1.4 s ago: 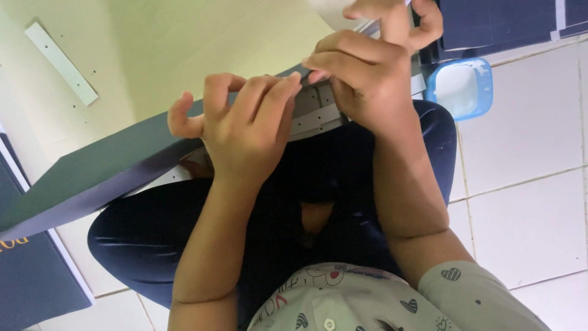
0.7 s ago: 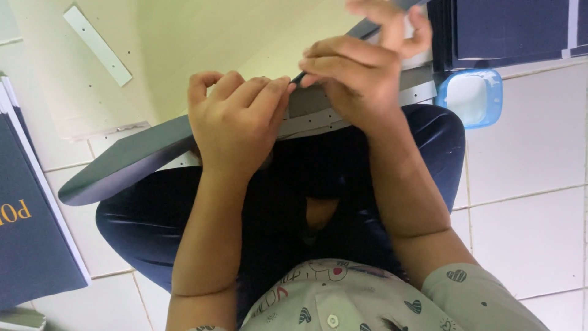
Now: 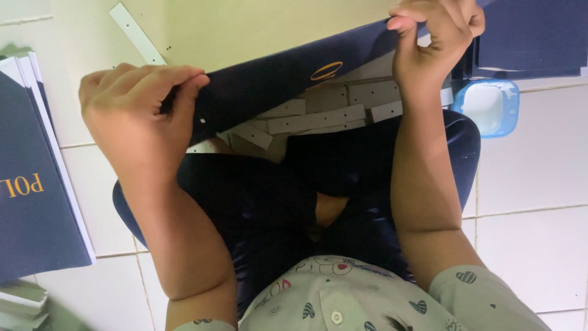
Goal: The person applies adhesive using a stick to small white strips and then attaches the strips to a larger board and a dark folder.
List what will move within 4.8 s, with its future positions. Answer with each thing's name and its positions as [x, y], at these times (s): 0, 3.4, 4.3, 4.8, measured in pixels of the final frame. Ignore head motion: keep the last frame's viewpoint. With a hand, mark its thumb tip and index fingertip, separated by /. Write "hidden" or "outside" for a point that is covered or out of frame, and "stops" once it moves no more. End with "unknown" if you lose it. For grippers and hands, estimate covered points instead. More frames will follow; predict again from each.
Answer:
navy POLO paper sheet: [289, 75] [262, 73] [259, 93] [263, 97]
left hand: [202, 67]/[197, 78] [109, 61]/[103, 91] [144, 81]/[105, 48] [142, 75]/[148, 80]

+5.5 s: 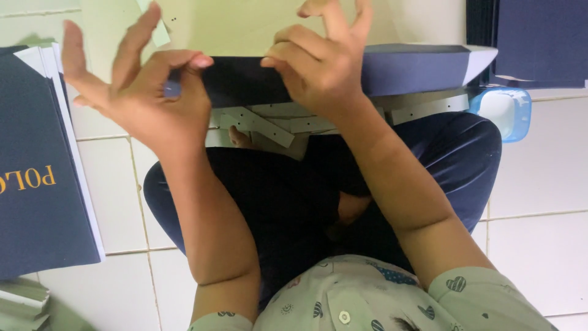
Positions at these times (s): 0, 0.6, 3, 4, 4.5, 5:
navy POLO paper sheet: [322, 75] [298, 76] [300, 54] [277, 72] [279, 89] [280, 101]
left hand: [177, 62]/[205, 64] [173, 68]/[193, 57] unknown
right hand: [262, 53]/[279, 56] [298, 47]/[311, 51] [403, 46]/[412, 47] [482, 19]/[476, 28] [538, 36]/[535, 28] [446, 49]/[467, 20]

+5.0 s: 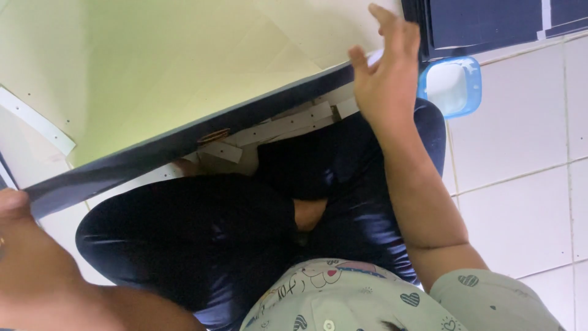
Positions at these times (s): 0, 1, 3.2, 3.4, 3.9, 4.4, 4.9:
navy POLO paper sheet: [202, 131] [294, 145] [161, 90] [186, 74] [248, 39] [266, 38] [258, 36]
left hand: [14, 195]/[5, 239] [270, 209]/[251, 169] [76, 78]/[80, 76] [159, 73]/[145, 60] [223, 73]/[196, 51] [225, 77]/[195, 82] [220, 75]/[199, 83]
right hand: [354, 51]/[367, 18] [344, 123]/[318, 112] [115, 91]/[127, 85] [149, 34]/[133, 50] [305, 56]/[311, 45] [328, 54]/[337, 41] [304, 49]/[315, 13]

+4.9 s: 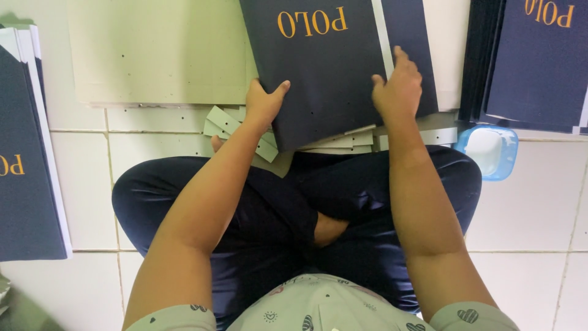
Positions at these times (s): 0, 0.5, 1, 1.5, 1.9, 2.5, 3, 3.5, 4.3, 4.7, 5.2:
navy POLO paper sheet: [335, 57] [322, 50] [291, 58] [273, 65] [267, 58] [265, 62] [270, 61] [265, 64] [263, 62] [249, 60] [253, 63]
left hand: [288, 81]/[262, 81] [279, 69]/[256, 76] [273, 83]/[226, 73] [325, 111]/[337, 105] [323, 106]/[329, 107] [336, 111]/[342, 97] [338, 114]/[342, 97] [340, 117]/[345, 113] [345, 108]/[340, 105] [320, 91]/[313, 95] [334, 108]/[337, 107]
right hand: [373, 81]/[395, 54] [283, 153]/[284, 100] [352, 122]/[332, 118] [352, 140]/[358, 107] [370, 105]/[360, 111] [356, 114]/[364, 114] [356, 111]/[365, 114] [339, 119]/[349, 111] [360, 98]/[359, 115] [416, 93]/[411, 94] [360, 101]/[356, 114]

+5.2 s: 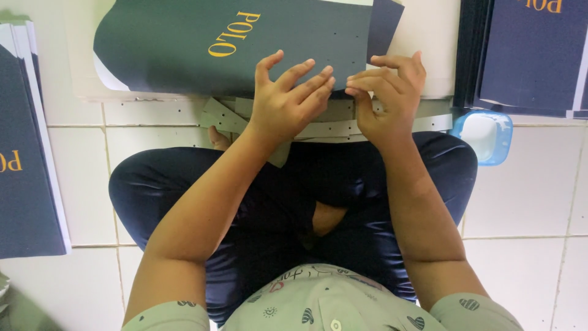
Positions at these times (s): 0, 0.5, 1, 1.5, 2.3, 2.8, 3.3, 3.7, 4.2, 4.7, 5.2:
navy POLO paper sheet: [248, 41] [267, 41] [268, 40] [267, 39] [277, 48] [291, 49] [297, 51] [301, 50] [289, 58] [266, 46] [260, 32]
left hand: [329, 86]/[332, 84] [325, 72]/[320, 77] [326, 77]/[323, 81] [319, 68]/[318, 64] [318, 70]/[325, 72] [288, 56]/[290, 66] [308, 62]/[301, 72] [219, 31]/[238, 49] [214, 51]/[243, 58] [99, 47]/[124, 40] [185, 33]/outside
right hand: [355, 78]/[351, 91] [402, 80]/[384, 80] [342, 74]/[336, 83] [370, 67]/[349, 75] [367, 63]/[345, 79] [391, 55]/[375, 65] [336, 63]/[327, 80] [380, 47]/[373, 58] [284, 53]/[293, 59] [297, 10]/[273, 30] [297, 32]/[280, 40]

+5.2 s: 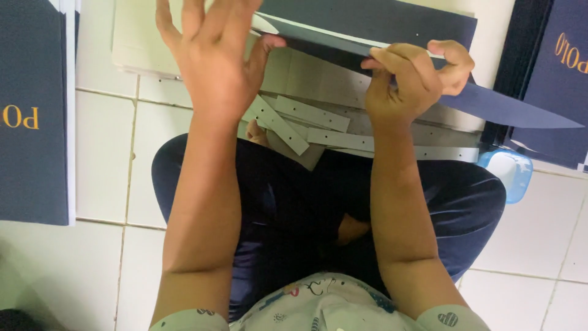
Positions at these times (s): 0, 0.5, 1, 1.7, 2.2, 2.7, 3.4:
navy POLO paper sheet: [358, 41] [334, 50] [335, 55] [344, 61] [358, 64] [363, 64] [342, 62]
left hand: [283, 28]/outside [251, 67]/[256, 37] [231, 37]/[246, 40] [194, 24]/[214, 39] [316, 43]/[291, 56] [311, 53]/[301, 48] [273, 68]/[255, 55]
right hand: [389, 48]/[373, 53] [350, 87]/[341, 87] [294, 76]/[296, 63] [357, 115]/[363, 110] [387, 132]/[393, 126] [365, 109]/[366, 106] [444, 88]/[453, 84]

